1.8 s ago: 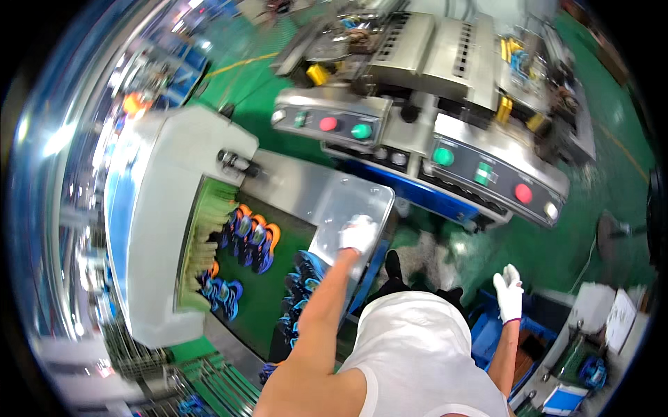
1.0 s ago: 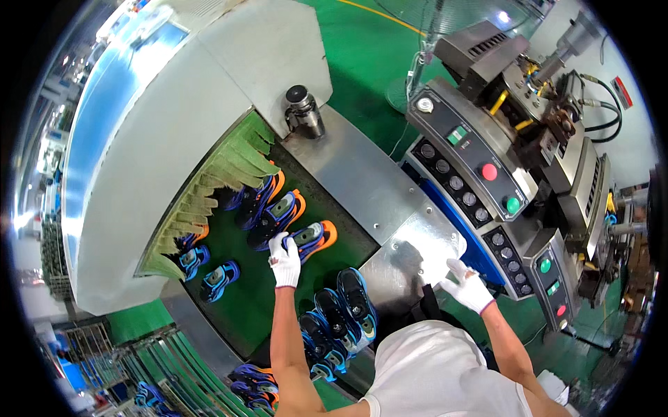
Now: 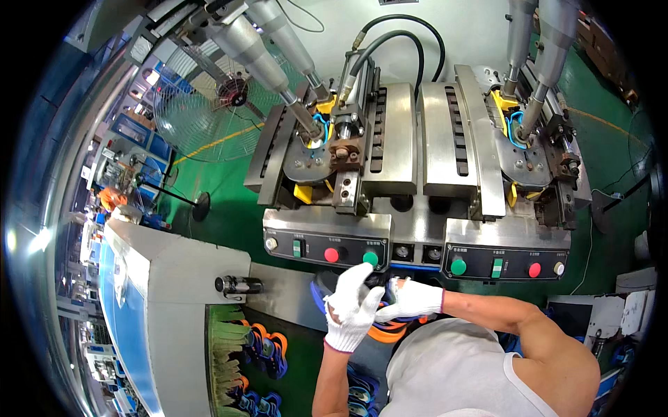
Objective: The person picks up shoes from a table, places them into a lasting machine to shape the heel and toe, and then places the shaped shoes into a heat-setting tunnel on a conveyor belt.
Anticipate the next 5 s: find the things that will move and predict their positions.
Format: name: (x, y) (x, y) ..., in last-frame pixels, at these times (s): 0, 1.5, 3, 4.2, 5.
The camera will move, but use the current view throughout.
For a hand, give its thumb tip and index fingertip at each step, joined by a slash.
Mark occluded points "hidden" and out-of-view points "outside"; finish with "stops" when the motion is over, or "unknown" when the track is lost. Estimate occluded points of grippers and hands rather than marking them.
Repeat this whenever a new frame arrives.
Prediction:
black and purple sneaker with orange heel: (365, 311) (431, 235) (349, 147) hidden (320, 129)
black and cyan sneaker with blue heel: (318, 130) (333, 143) (350, 356) (355, 357) (355, 357)
black and cyan sneaker with blue heel: (268, 406) (268, 406) (268, 406) (277, 405) (363, 338)
left hand: (376, 287)/(365, 269) (329, 165)/(317, 149) (369, 362)/(356, 373) (274, 410)/(272, 413) (368, 330)/(368, 326)
right hand: (380, 318)/(381, 297) (444, 281)/(433, 238) (344, 147)/(348, 146) (430, 304)/(425, 274) (377, 354)/(382, 319)

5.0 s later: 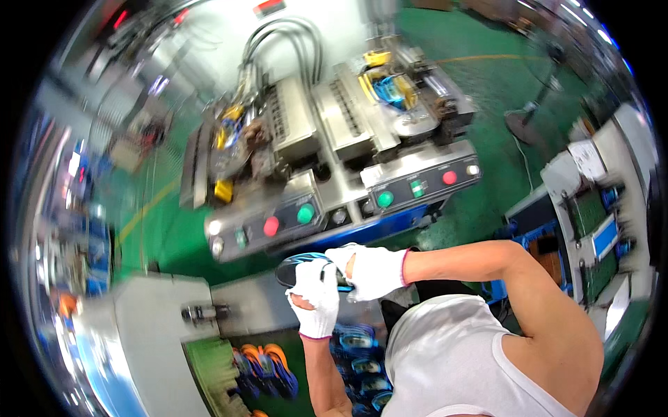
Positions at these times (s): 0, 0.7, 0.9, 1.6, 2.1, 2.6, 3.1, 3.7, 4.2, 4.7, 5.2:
black and cyan sneaker with blue heel: (353, 338) (353, 338) (353, 338) (353, 338) (353, 338) (353, 338) (353, 338) (353, 338) (333, 340) (330, 329) (400, 286)
black and cyan sneaker with blue heel: (318, 270) (496, 170) (486, 164) (385, 100) (375, 85) (391, 76) stops
black and cyan sneaker with blue heel: (389, 91) (381, 98) (380, 104) (360, 253) (338, 307) (337, 306) (338, 308) (342, 304) (330, 300) (360, 292) (479, 267)
left hand: (324, 271)/(322, 267) (388, 103)/(363, 97) (374, 100)/(357, 98) (349, 279)/(329, 273) (360, 307)/(342, 322) (365, 324)/(344, 328) (343, 339)/(340, 334) (344, 340)/(332, 335) (304, 335)/(312, 334) (343, 329)/(321, 338) (396, 298)/(386, 294)
right hand: (347, 297)/(336, 263) (499, 205)/(496, 193) (490, 201)/(487, 192) (378, 97)/(381, 94) (379, 105)/(381, 87) (374, 257)/(349, 228) (347, 306)/(334, 309) (336, 309)/(328, 306) (349, 315)/(346, 295) (368, 295)/(368, 288) (482, 275)/(481, 273)

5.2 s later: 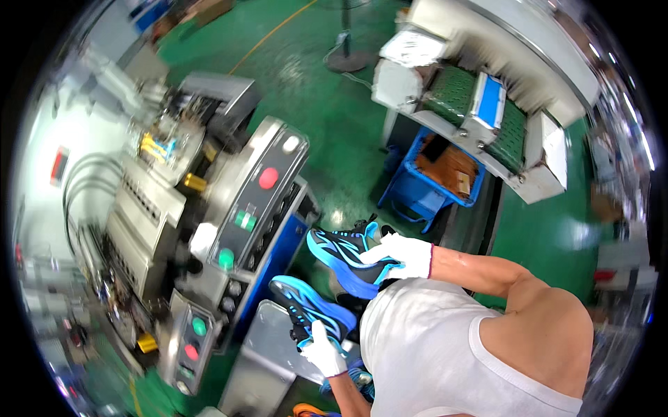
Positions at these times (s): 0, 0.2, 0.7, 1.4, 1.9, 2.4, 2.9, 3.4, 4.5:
black and purple sneaker with orange heel: (116, 305) (116, 305) (116, 305) (116, 305) (116, 305) (116, 305) (116, 305) (119, 300) (276, 376)
black and cyan sneaker with blue heel: (311, 311) (359, 236) (469, 57) hidden hidden hidden hidden hidden hidden
black and cyan sneaker with blue heel: (353, 259) (414, 195) (511, 117) hidden hidden hidden hidden hidden hidden
black and purple sneaker with orange heel: outside outside outside outside (312, 416) outside (185, 292) (158, 267) (139, 283)
left hand: (317, 324)/(309, 323) (355, 262)/(333, 253) (459, 80)/(443, 58) (313, 401)/(308, 406) outside (260, 402)/(251, 403) (139, 315)/(129, 321) (119, 303)/(114, 316) (301, 363)/(302, 379)
right hand: (366, 259)/(366, 254) (428, 215)/(421, 209) (506, 122)/(524, 124) (439, 365)/(355, 391) (296, 334)/(271, 329) (273, 396)/(261, 396) (207, 282)/(198, 274) (182, 266)/(173, 251) (140, 288)/(138, 283)

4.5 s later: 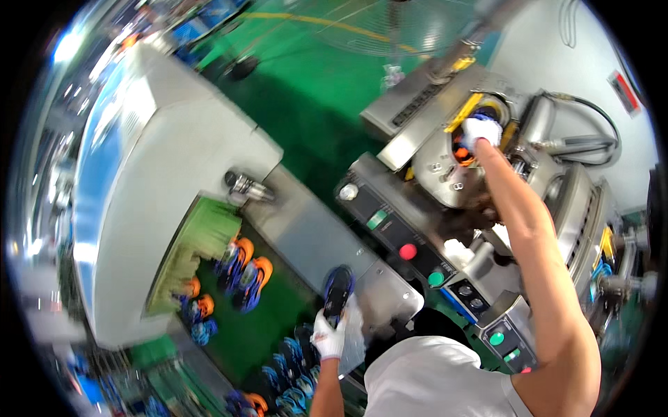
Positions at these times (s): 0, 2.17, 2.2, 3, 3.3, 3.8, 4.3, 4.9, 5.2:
black and purple sneaker with orange heel: (337, 292) (327, 269) stops
black and cyan sneaker with blue heel: (592, 283) (592, 283) (592, 283) (573, 297) (454, 346) (365, 313) (360, 327) (394, 286) (384, 297)
black and purple sneaker with orange heel: (475, 136) (500, 130) stops
black and cyan sneaker with blue heel: (202, 330) (490, 377) (494, 379) (574, 356) (580, 262) (578, 266) (597, 271) stops
left hand: (345, 319)/(323, 309) (549, 351)/(566, 329) (557, 339)/(570, 315) (553, 295)/(552, 275) (416, 358)/(419, 336) (379, 327)/(357, 316) (370, 332)/(353, 314) (286, 336)/(275, 327) (264, 285)/(247, 286)
right hand: (471, 137)/(476, 133) (494, 398)/(503, 378) (495, 400)/(505, 380) (560, 360)/(563, 354) (568, 246)/(568, 248) (568, 262)/(581, 256) (451, 311)/(468, 285) (392, 305)/(407, 298) (402, 335)/(424, 314)

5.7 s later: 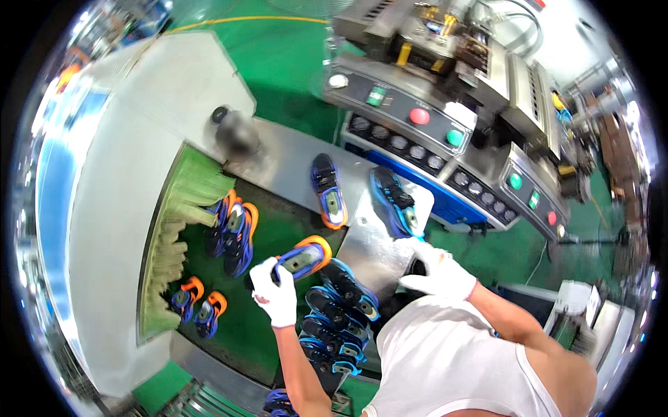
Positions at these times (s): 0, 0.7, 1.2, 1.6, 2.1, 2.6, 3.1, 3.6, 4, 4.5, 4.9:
black and purple sneaker with orange heel: (455, 30) (455, 30) (455, 30) (455, 30) (455, 30) (455, 30) (455, 30) (455, 30) (446, 41) (444, 28) (394, 167)
black and purple sneaker with orange heel: (297, 262) (513, 177) (519, 161) (508, 166) (506, 171) (505, 172) (509, 169) (523, 160) (526, 154) (524, 151) (427, 39)
left hand: (282, 266)/(276, 260) (385, 160)/(374, 145) (399, 216)/(384, 197) (399, 214)/(387, 196) (397, 215)/(385, 196) (396, 215)/(385, 196) (394, 215)/(384, 196) (409, 175)/(399, 154) (429, 54)/(410, 32) (426, 33)/(405, 14) (380, 199)/(350, 183)
right hand: (408, 284)/(409, 243) (527, 204)/(515, 187) (535, 192)/(522, 171) (523, 196)/(513, 184) (519, 201)/(510, 191) (518, 199)/(507, 186) (521, 195)/(509, 181) (533, 185)/(520, 168) (537, 185)/(525, 160) (535, 176)/(527, 155) (439, 33)/(440, 32)

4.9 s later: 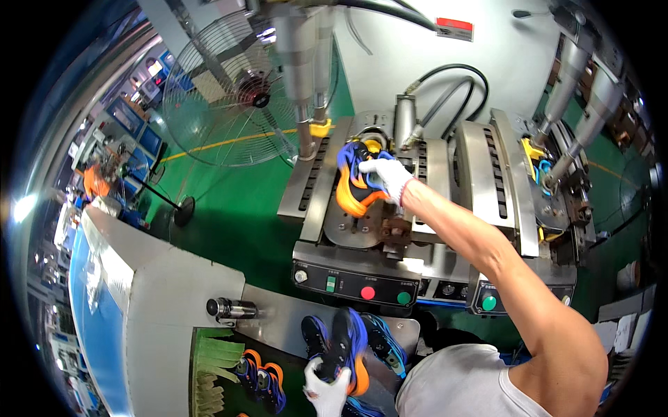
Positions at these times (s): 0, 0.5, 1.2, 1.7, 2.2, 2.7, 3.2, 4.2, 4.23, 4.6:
black and purple sneaker with orange heel: (347, 351) (357, 367) (353, 358) (351, 346) stops
black and cyan sneaker with blue heel: (544, 176) (544, 176) (544, 176) (544, 176) (544, 176) (544, 176) (544, 176) (531, 266) (522, 284) (397, 410)
black and purple sneaker with orange heel: (360, 179) (387, 173) (362, 172) (362, 172) (362, 172) (362, 172) (362, 172) (362, 172) (362, 172) hidden
black and purple sneaker with orange heel: hidden outside outside outside outside (347, 404) (523, 335) (555, 231) (550, 220) (522, 191)
left hand: (347, 368)/(322, 359) (377, 382)/(360, 383) (373, 363)/(352, 362) (285, 415)/(273, 416) outside (306, 402)/(310, 397) (558, 286)/(563, 264) (502, 290)/(494, 275) (492, 309)/(485, 294) outside
right hand: (369, 167)/(371, 163) (369, 154)/(380, 151) (385, 275)/(381, 235) (445, 311)/(439, 283) (472, 353)/(472, 331) outside/(391, 389) (534, 349)/(531, 338) (564, 235)/(560, 235) (560, 217)/(555, 220) (514, 186)/(517, 189)

